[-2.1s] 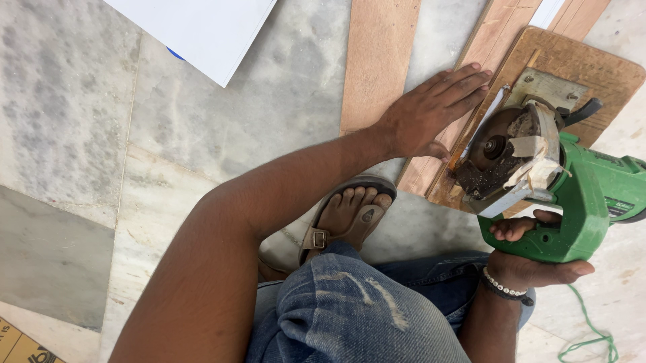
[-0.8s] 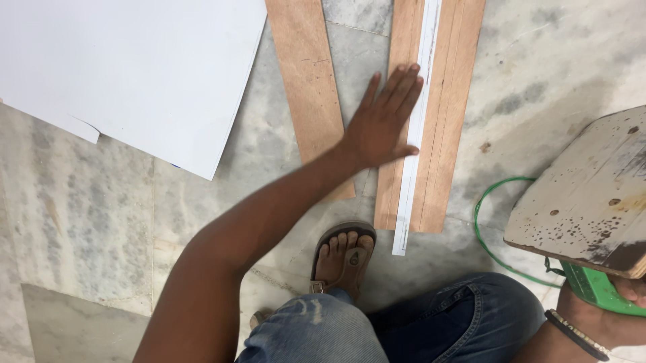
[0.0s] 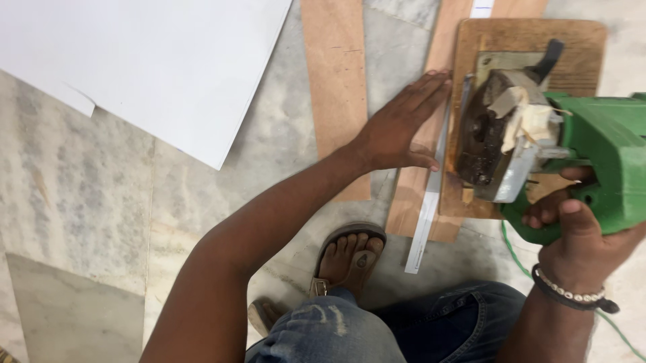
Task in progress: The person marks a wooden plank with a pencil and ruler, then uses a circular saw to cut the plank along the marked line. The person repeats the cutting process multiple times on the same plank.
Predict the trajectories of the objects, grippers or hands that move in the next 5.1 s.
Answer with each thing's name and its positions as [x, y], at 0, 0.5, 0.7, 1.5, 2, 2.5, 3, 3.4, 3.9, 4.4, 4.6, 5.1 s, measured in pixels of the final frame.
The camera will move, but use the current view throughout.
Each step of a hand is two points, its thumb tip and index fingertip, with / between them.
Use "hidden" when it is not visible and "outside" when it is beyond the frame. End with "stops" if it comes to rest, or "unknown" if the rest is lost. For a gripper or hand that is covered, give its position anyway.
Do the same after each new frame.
green circular saw with wooden base: [545, 136] [531, 121] [526, 117] stops
long white laminate strip: [432, 192] [423, 210] stops
left hand: [443, 175]/[450, 80] [429, 172]/[452, 78] stops
right hand: [568, 200]/[570, 192] [557, 197]/[564, 195] [554, 194]/[562, 192] [548, 190]/[556, 188] [549, 189]/[556, 187] stops

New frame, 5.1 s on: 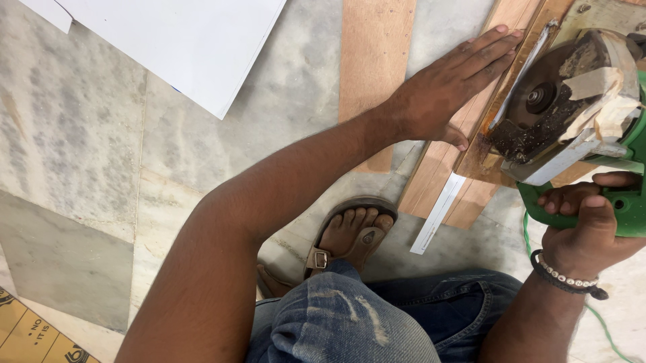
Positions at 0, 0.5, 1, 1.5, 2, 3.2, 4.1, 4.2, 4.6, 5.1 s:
green circular saw with wooden base: [591, 110] [590, 109] [595, 105] [595, 102] [590, 110] [574, 120] [567, 125] stops
left hand: [459, 154]/[518, 54] [460, 155]/[520, 51] [462, 154]/[520, 52] [462, 155]/[522, 50] [458, 153]/[516, 54] [454, 154]/[511, 50] [451, 159]/[509, 48] [450, 158]/[506, 48] [448, 160]/[499, 52] [456, 161]/[522, 41]
right hand: [591, 198]/[597, 192] [590, 198]/[596, 192] [597, 191]/[603, 188] [597, 190]/[604, 186] [592, 195]/[596, 191] [574, 202]/[580, 196] [569, 202]/[575, 196] stops

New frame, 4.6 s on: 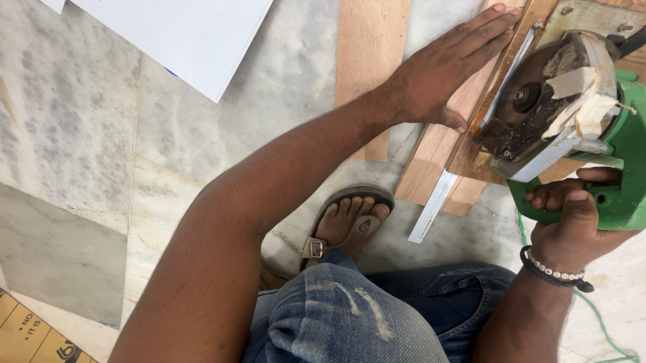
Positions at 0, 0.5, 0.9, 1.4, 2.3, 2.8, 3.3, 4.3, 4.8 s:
green circular saw with wooden base: [577, 110] [572, 110] [573, 113] [577, 115] [586, 106] [604, 97] outside outside outside
long white laminate strip: [439, 194] [438, 194] [438, 194] [439, 195] [443, 192] [479, 128] [497, 95] [514, 56] [546, 138]
left hand: [452, 148]/[507, 33] [460, 148]/[534, 19] [455, 139]/[517, 27] [455, 136]/[512, 28] [455, 138]/[516, 32] [456, 137]/[519, 33] [467, 128]/[517, 22] [482, 119]/[467, 104] [490, 210]/[472, 200]
right hand: [576, 191]/[583, 185] [575, 192]/[581, 185] [573, 192]/[579, 187] [573, 192]/[578, 188] [582, 189]/[588, 182] [631, 201]/[620, 194] outside outside [527, 171]/[521, 154]

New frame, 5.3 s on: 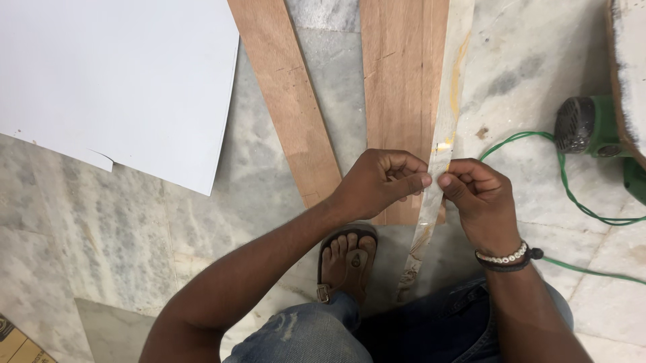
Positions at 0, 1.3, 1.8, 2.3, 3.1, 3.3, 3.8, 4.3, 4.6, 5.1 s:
green circular saw with wooden base: [618, 116] [618, 116] [618, 116] [618, 116] [618, 116] [618, 116] [618, 116] [618, 116] [641, 106] [607, 66]
long white laminate strip: [442, 146] [445, 139] [431, 123] [398, 91] [407, 25] [411, 36] [410, 40] [412, 61] [412, 59] [413, 56]
left hand: [428, 181]/[427, 180] [427, 179]/[422, 179] [429, 216]/[423, 204] [416, 132]/[409, 125] [416, 130]/[410, 123] [419, 129]/[408, 108] [420, 170]/[406, 93] [416, 168]/[407, 88] [412, 167]/[403, 87] [413, 165]/[405, 95]
right hand: [443, 179]/[441, 170] [441, 177]/[443, 170] [449, 162]/[428, 157] [413, 206]/[411, 207] [416, 192]/[413, 202] [418, 190]/[417, 202] [466, 187]/[458, 180] outside/[626, 224] outside outside

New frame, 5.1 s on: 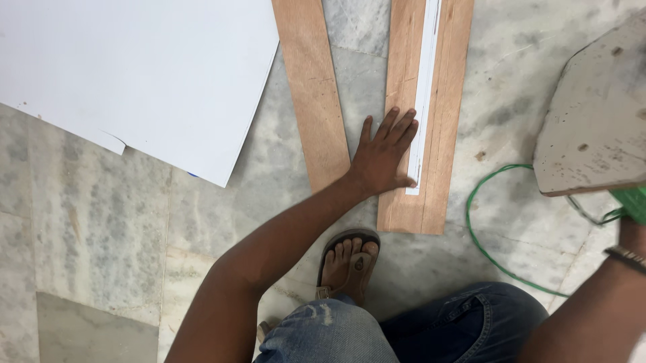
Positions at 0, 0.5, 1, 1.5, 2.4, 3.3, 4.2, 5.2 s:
green circular saw with wooden base: [601, 126] [486, 145] [447, 153] [445, 162] [446, 157] [435, 156] [434, 155] [628, 174]
long white laminate strip: [424, 91] [422, 90] [426, 61] [427, 49] stops
left hand: [412, 188]/[413, 124] [411, 185]/[410, 111] [411, 181]/[416, 109] [412, 180]/[415, 109] [408, 182]/[414, 110] [408, 178]/[415, 111] [408, 179]/[414, 112] [421, 186]/[419, 124]
right hand: outside [520, 205]/[540, 180] [545, 234]/[504, 205] [562, 243]/[503, 216] [568, 244]/[506, 220] [557, 240]/[499, 217] [558, 239]/[502, 207] outside

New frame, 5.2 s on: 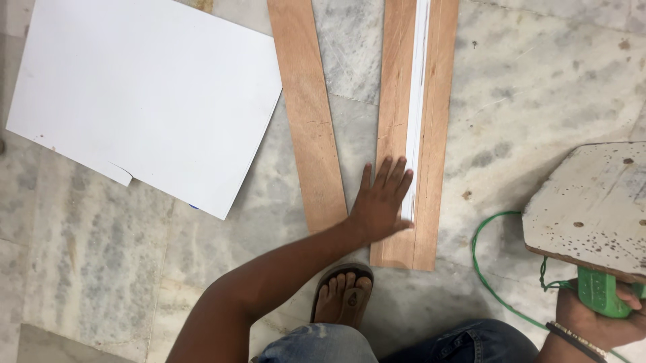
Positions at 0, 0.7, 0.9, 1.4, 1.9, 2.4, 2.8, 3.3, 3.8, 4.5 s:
green circular saw with wooden base: [593, 222] [497, 220] [475, 219] [470, 208] stops
long white laminate strip: [417, 106] [416, 134] [417, 98] [415, 95] [416, 99] [417, 102] [417, 102] stops
right hand: outside/[635, 296] [509, 270]/[515, 253] [483, 265]/[490, 250] [477, 257]/[484, 257] [477, 254]/[484, 255] [475, 255]/[482, 253] [474, 253]/[480, 253] [475, 255]/[480, 252] stops

